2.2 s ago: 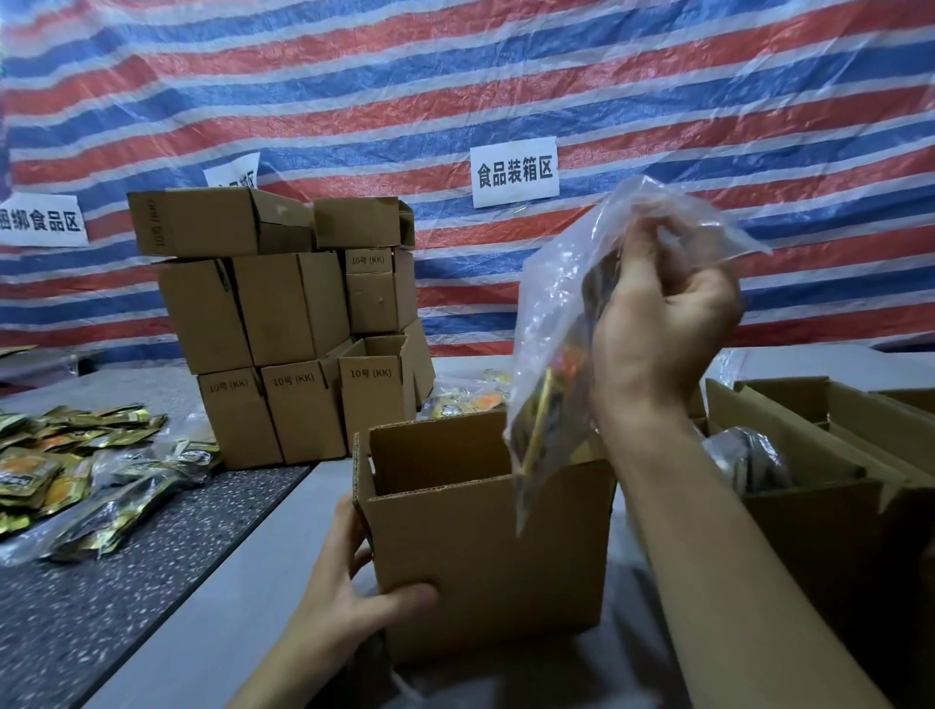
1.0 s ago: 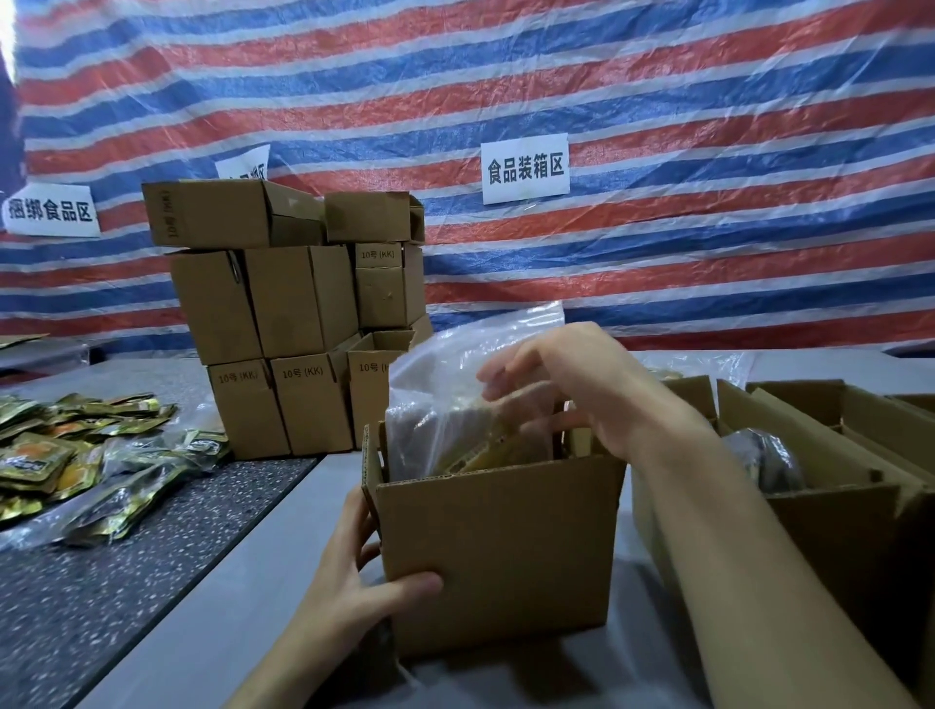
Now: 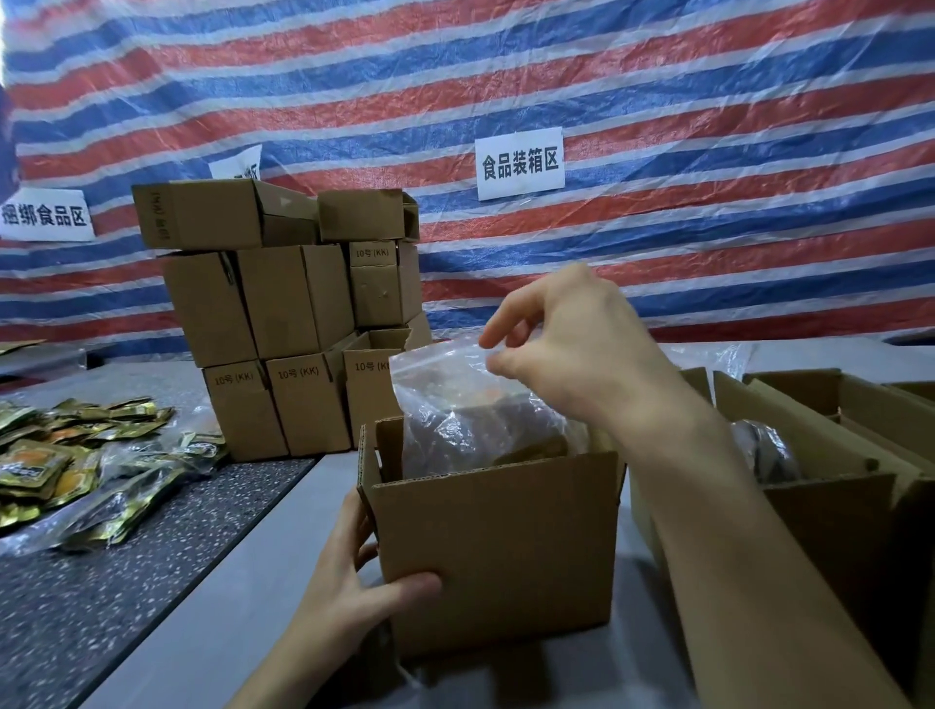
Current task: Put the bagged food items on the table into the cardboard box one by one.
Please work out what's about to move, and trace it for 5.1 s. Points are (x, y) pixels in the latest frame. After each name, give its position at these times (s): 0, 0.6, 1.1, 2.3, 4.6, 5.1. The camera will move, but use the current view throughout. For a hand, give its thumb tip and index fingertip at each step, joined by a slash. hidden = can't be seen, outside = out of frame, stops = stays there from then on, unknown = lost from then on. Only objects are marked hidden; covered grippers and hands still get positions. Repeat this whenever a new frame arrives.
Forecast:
clear bag of snack packets: (475, 417) (444, 425) (442, 450) (439, 471) hidden (699, 618)
right hand: (488, 353)/(476, 349) (448, 423)/(474, 430) (453, 415)/(495, 438) (431, 415)/(481, 416) unknown

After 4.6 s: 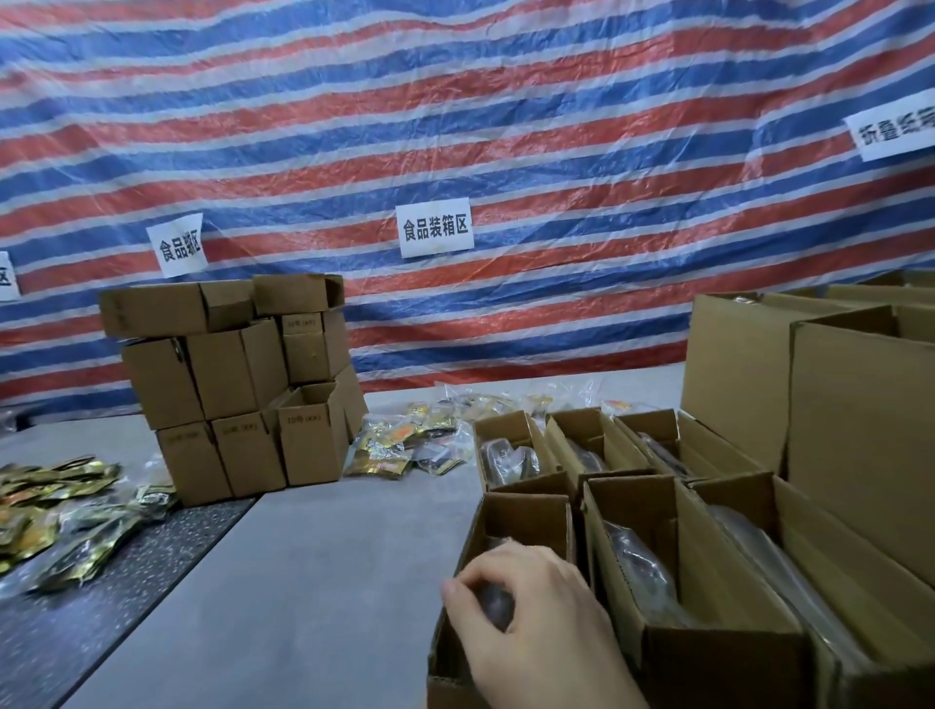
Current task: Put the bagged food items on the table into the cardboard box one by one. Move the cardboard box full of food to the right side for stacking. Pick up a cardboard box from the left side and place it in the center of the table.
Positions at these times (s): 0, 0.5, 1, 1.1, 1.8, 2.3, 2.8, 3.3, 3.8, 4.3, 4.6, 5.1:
open cardboard box: hidden hidden hidden hidden (675, 373) (682, 387) (635, 387) stops
open cardboard box with printed label: (313, 434) (313, 434) (313, 434) (313, 434) (313, 434) (313, 434) (313, 434) (313, 434) (313, 434) (320, 440) (318, 443) (324, 500)

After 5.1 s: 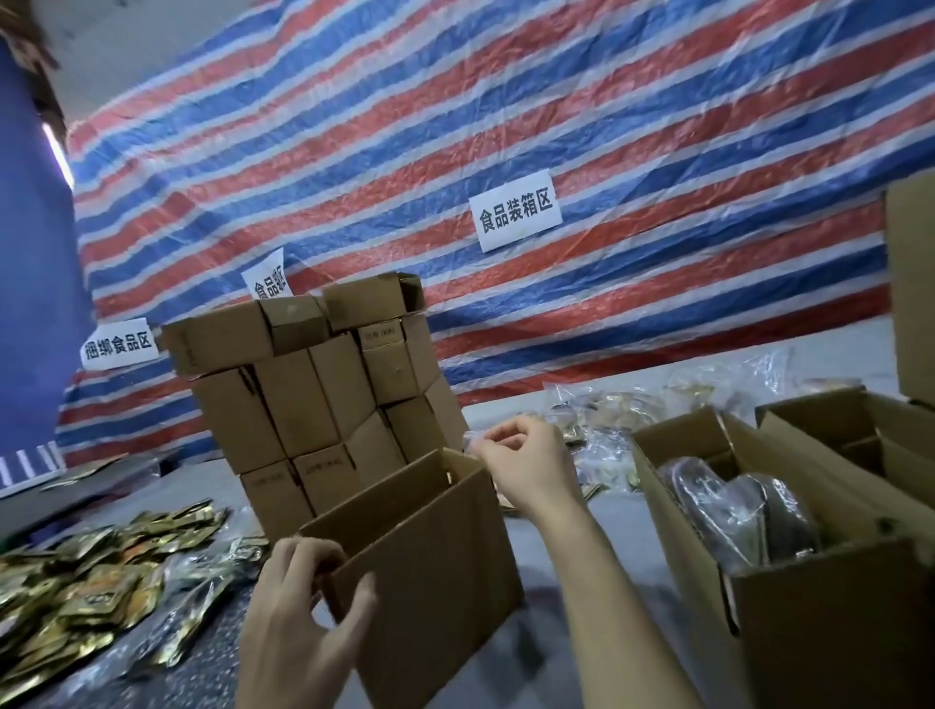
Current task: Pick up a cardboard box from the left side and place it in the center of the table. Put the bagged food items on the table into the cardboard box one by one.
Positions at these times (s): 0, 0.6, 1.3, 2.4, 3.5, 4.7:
open cardboard box with printed label: (421, 577) (410, 606) (399, 619) (410, 630) (453, 663) (451, 670)
clear bag of snack packets: hidden hidden hidden (472, 451) (392, 466) (295, 581)
left hand: (384, 574)/(354, 568) (367, 667)/(335, 582) (366, 679)/(337, 585) (361, 690)/(350, 591) outside/(408, 633) outside/(404, 621)
right hand: (472, 433)/(482, 436) (467, 453)/(469, 467) (564, 476)/(566, 474) (489, 397)/(495, 388) (491, 318)/(478, 309) (432, 487)/(459, 493)

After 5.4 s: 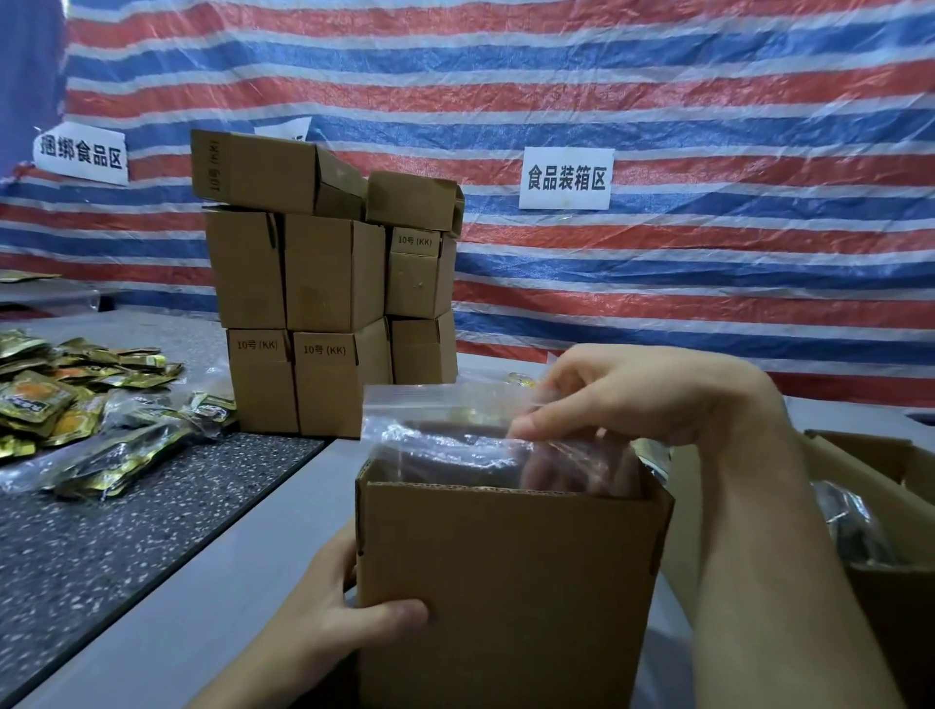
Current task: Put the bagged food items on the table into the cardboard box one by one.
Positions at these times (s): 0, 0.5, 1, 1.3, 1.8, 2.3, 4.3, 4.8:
open cardboard box with printed label: (507, 585) (504, 572) (450, 530) (421, 520) (440, 524) (455, 533) (508, 575) (506, 575)
clear bag of snack packets: (482, 446) (474, 469) (436, 429) stops
clear bag of snack packets: hidden hidden hidden hidden hidden (563, 374) hidden (508, 365)
left hand: (432, 616)/(430, 518) (429, 605)/(421, 507) (379, 580)/(383, 508) (362, 565)/(366, 497) (383, 587)/(377, 498) (391, 601)/(390, 506) (430, 627)/(431, 513) (433, 619)/(434, 513)
right hand: (519, 439)/(525, 467) (502, 462)/(484, 458) (565, 276)/(546, 311) (560, 401)/(551, 401) unknown

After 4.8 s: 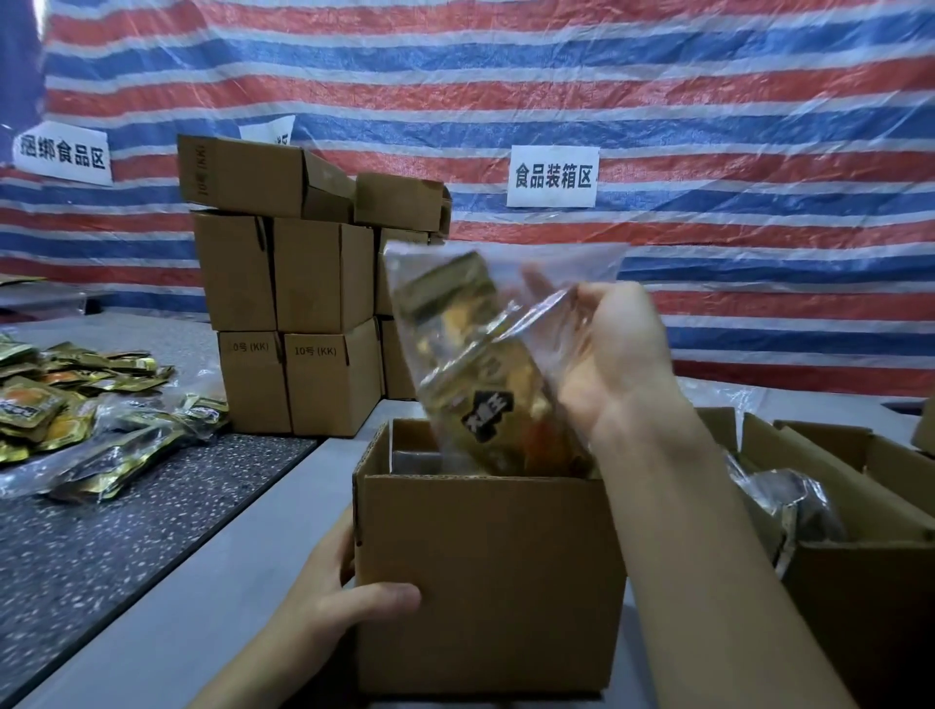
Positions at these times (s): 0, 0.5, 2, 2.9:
clear bag of snack packets: (489, 365) (464, 435) (489, 436) (422, 451)
right hand: (554, 295)/(530, 267) (437, 389)/(462, 425) (532, 385)/(505, 370) (447, 452)/(458, 460)

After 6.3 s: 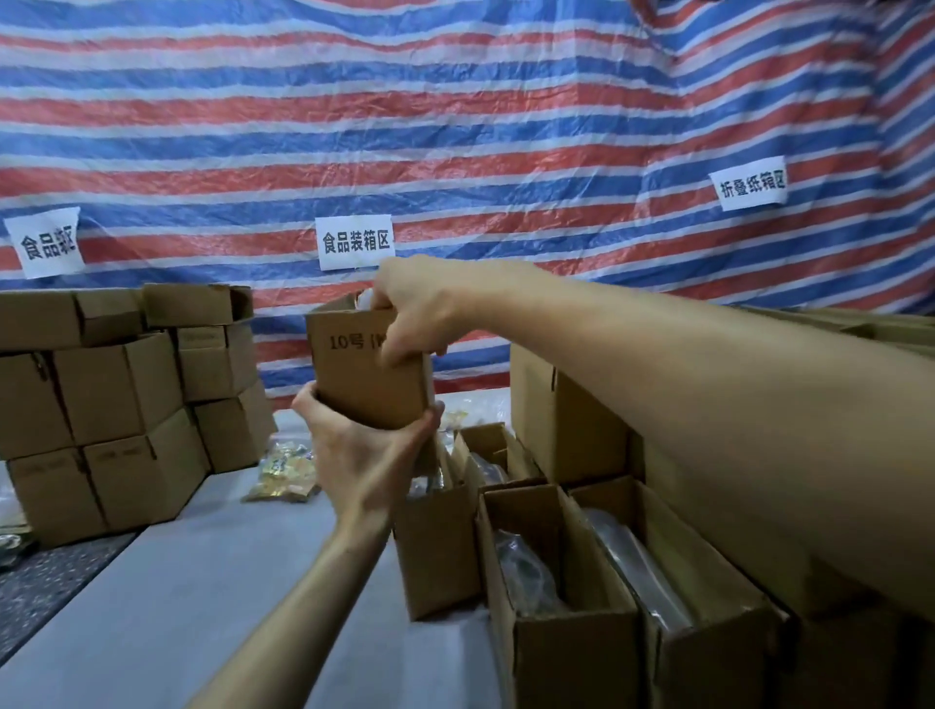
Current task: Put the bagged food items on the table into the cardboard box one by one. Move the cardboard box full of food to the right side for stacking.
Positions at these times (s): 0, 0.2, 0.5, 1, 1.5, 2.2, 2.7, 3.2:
open cardboard box with printed label: hidden (428, 351) (472, 379) (494, 405) (494, 413) (473, 408) hidden hidden
clear bag of snack packets: hidden (418, 290) (449, 321) (471, 341) (463, 338) (453, 341) hidden hidden

